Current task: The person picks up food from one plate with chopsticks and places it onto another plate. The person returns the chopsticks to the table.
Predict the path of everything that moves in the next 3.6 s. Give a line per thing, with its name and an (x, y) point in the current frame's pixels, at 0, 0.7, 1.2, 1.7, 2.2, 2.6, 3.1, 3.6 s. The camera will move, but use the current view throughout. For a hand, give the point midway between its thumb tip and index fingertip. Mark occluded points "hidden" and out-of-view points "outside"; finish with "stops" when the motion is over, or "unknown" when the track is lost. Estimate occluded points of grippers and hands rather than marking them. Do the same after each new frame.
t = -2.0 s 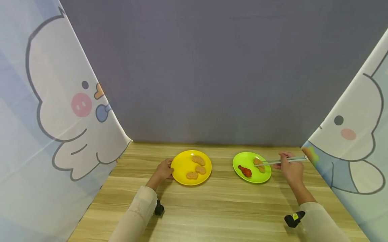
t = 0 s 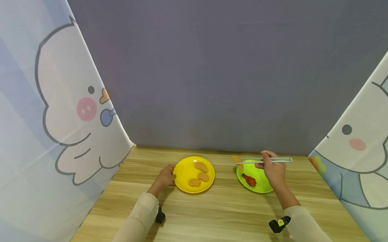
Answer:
pair of silver chopsticks: (264, 161) (240, 160) (228, 162) (218, 165) (212, 167) (210, 168) (215, 167) (228, 164)
golden chicken nugget: (238, 163) (217, 164) (205, 165) (199, 169) (194, 170) stops
right hand: (265, 155) (241, 155) (229, 157) (220, 160) (212, 162) (211, 164) (215, 163) (228, 160)

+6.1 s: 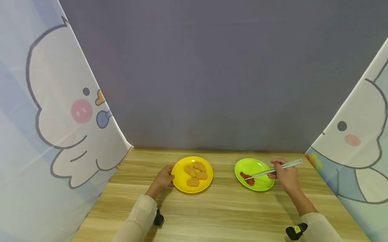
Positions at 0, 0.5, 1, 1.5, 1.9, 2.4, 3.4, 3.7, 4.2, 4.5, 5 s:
pair of silver chopsticks: (273, 170) (274, 170) (274, 170) (273, 167) (267, 166) (251, 165) (223, 165) (215, 167) (208, 170) (204, 171) (202, 172)
red chicken drumstick: (248, 179) (248, 179) (249, 178) (246, 174) (239, 172) (224, 170) (198, 169) (192, 172) (185, 175) (184, 176) (182, 178)
right hand: (276, 164) (275, 164) (276, 164) (276, 161) (269, 160) (253, 159) (225, 159) (217, 162) (208, 164) (204, 167) (201, 167)

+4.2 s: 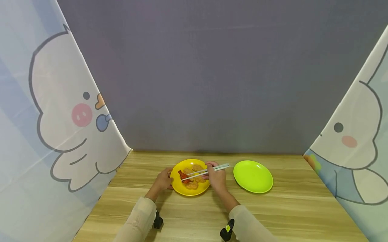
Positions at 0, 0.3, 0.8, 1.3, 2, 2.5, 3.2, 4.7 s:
pair of silver chopsticks: (206, 172) (203, 174) (201, 174) (205, 173) (216, 167) (225, 172) (228, 185) (227, 197)
right hand: (206, 166) (203, 169) (200, 169) (205, 168) (214, 167) (220, 173) (221, 188) (229, 203)

